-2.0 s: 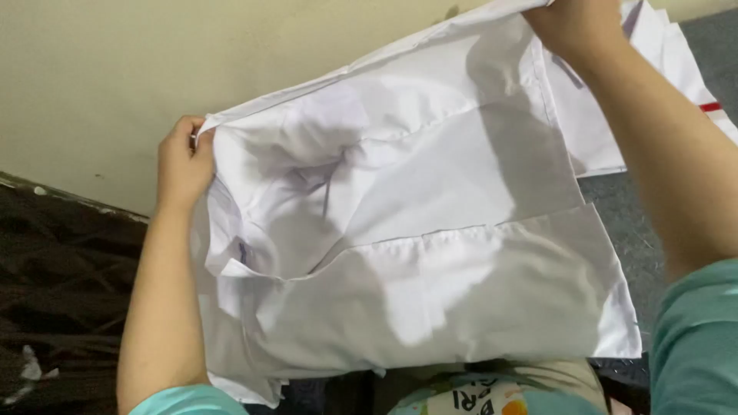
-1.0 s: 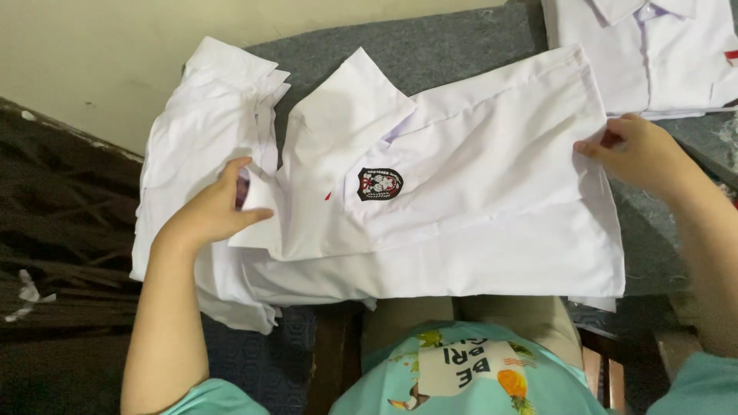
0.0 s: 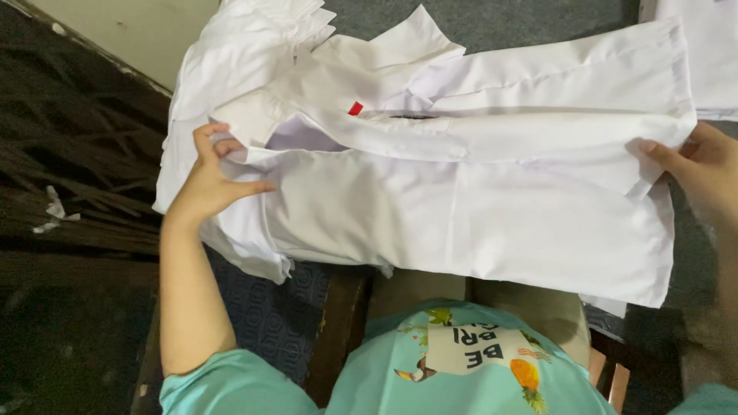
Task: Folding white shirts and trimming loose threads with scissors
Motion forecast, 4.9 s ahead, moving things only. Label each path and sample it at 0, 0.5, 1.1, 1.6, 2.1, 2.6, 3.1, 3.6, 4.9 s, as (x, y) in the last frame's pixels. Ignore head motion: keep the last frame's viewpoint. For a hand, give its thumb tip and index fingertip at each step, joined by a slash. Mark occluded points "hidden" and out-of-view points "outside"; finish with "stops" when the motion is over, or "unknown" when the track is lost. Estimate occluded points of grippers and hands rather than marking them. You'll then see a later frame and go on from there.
white shirt with crest pocket: (444, 161) (448, 159) (447, 161) (448, 159) (446, 160) (446, 160) (438, 164) (426, 142) (431, 140)
left hand: (270, 185)/(223, 129) (254, 146)/(233, 131) (211, 132)/(212, 127) (202, 117)/(211, 146) (175, 102)/(209, 134) (220, 140)/(189, 126) (358, 60)/(320, 49) outside (262, 197)/(251, 205)
right hand: (641, 145)/(650, 139) (671, 130)/(678, 116) (648, 148)/(658, 133) (648, 147)/(665, 138) (649, 145)/(671, 142) (660, 158)/(699, 133) (651, 57)/(676, 69) outside/(664, 15) (626, 187)/(668, 209)

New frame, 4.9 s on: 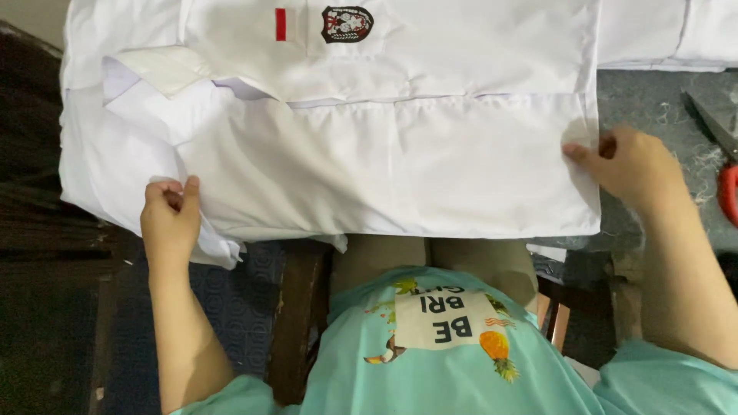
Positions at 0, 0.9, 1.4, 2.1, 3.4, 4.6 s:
white shirt with crest pocket: (375, 104) (379, 121) (379, 125) (380, 126) (390, 126) (388, 116)
left hand: (190, 179)/(179, 189) (172, 133)/(149, 136) (152, 127)/(138, 123) (257, 110)/(235, 102) (369, 189)/(361, 161) (310, 113)/(294, 113)
right hand: (566, 144)/(602, 163) (589, 132)/(597, 121) (598, 112)/(606, 110) (587, 162)/(599, 155) (528, 189)/(534, 160) (531, 126)/(544, 92)

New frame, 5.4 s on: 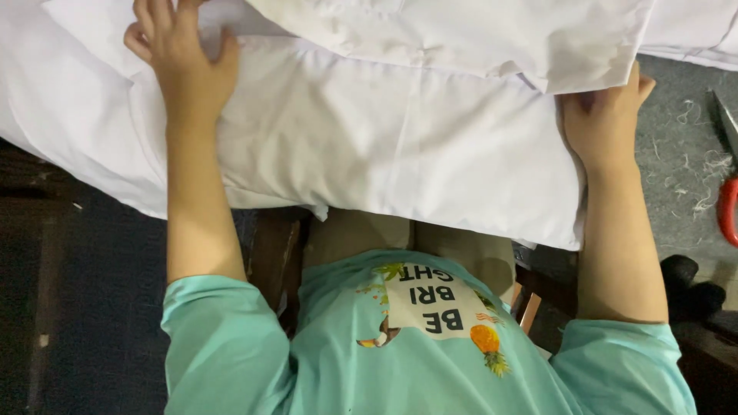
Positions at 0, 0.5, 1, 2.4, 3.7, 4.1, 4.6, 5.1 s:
white shirt with crest pocket: (392, 75) (388, 80) (397, 81) (398, 64) (391, 80) (384, 71) (373, 70) (369, 71)
left hand: (231, 39)/(207, 3) (169, 31)/(170, 27) (127, 8)/outside outside outside outside outside outside
right hand: (578, 92)/(589, 54) (584, 89)/(584, 59) (632, 59)/(628, 99) outside outside outside outside outside

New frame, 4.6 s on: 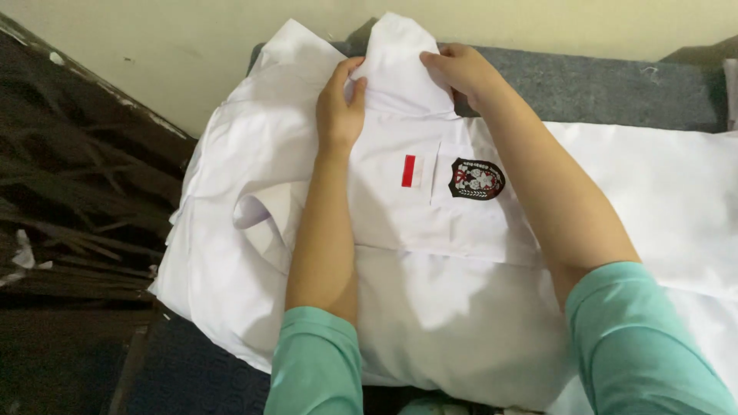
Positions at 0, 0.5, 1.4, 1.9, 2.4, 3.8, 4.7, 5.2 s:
left hand: (360, 80)/(362, 62) (348, 85)/(348, 81) (425, 111)/(390, 82) (428, 110)/(391, 79) (427, 110)/(412, 100) (421, 111)/(402, 83) stops
right hand: (423, 55)/(430, 66) (470, 54)/(473, 60) (461, 60)/(470, 60) (435, 90)/(427, 84) (401, 60)/(391, 58) (570, 92)/(546, 113) (613, 168)/(625, 168) (689, 130)/(667, 129)

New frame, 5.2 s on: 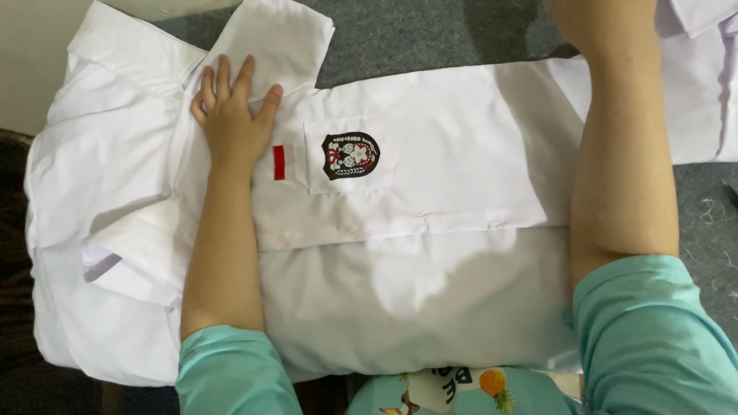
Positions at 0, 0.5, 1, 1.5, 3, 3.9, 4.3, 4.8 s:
white shirt with crest pocket: (375, 231) (375, 231) (378, 231) (377, 225) (371, 255) (375, 246) (366, 242) (367, 251)
left hand: (278, 90)/(253, 59) (276, 89)/(251, 59) (274, 87)/(244, 59) (267, 90)/(241, 58) (404, 249)/(405, 248) (481, 211)/(480, 208) (478, 205)/(474, 206) (481, 203)/(481, 197)

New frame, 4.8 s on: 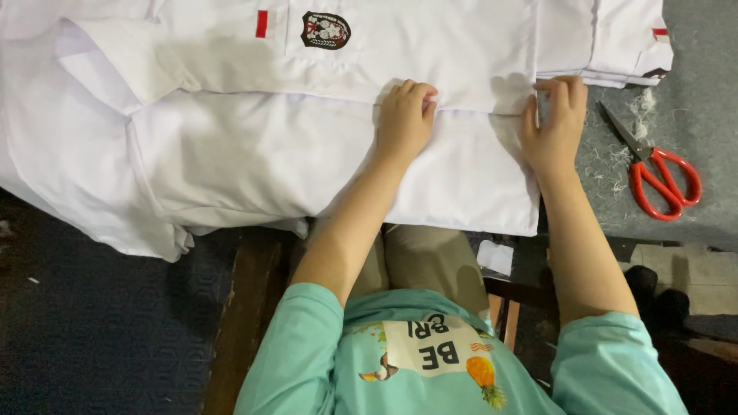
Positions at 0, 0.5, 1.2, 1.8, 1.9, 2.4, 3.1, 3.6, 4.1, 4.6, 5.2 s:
white shirt with crest pocket: (334, 104) (326, 93) (326, 93) (329, 92) (329, 91) (329, 83) stops
red-handled scissors: (646, 159) (646, 159) (646, 145) (479, 151) (481, 163) (494, 195) (478, 193) stops
left hand: (432, 103)/(432, 96) (496, 146)/(497, 136) (500, 164)/(500, 157) (430, 111)/(429, 101) (431, 110)/(430, 103) (430, 104)/(428, 104) stops
right hand: (536, 97)/(539, 91) (649, 142)/(656, 133) (654, 172)/(654, 164) (507, 130)/(470, 161) (528, 134)/(470, 172) (498, 182)/(488, 202) (515, 141)/(475, 204) (515, 143)/(470, 207) (511, 145)/(469, 207) (510, 147)/(470, 207) (503, 147)/(474, 205)

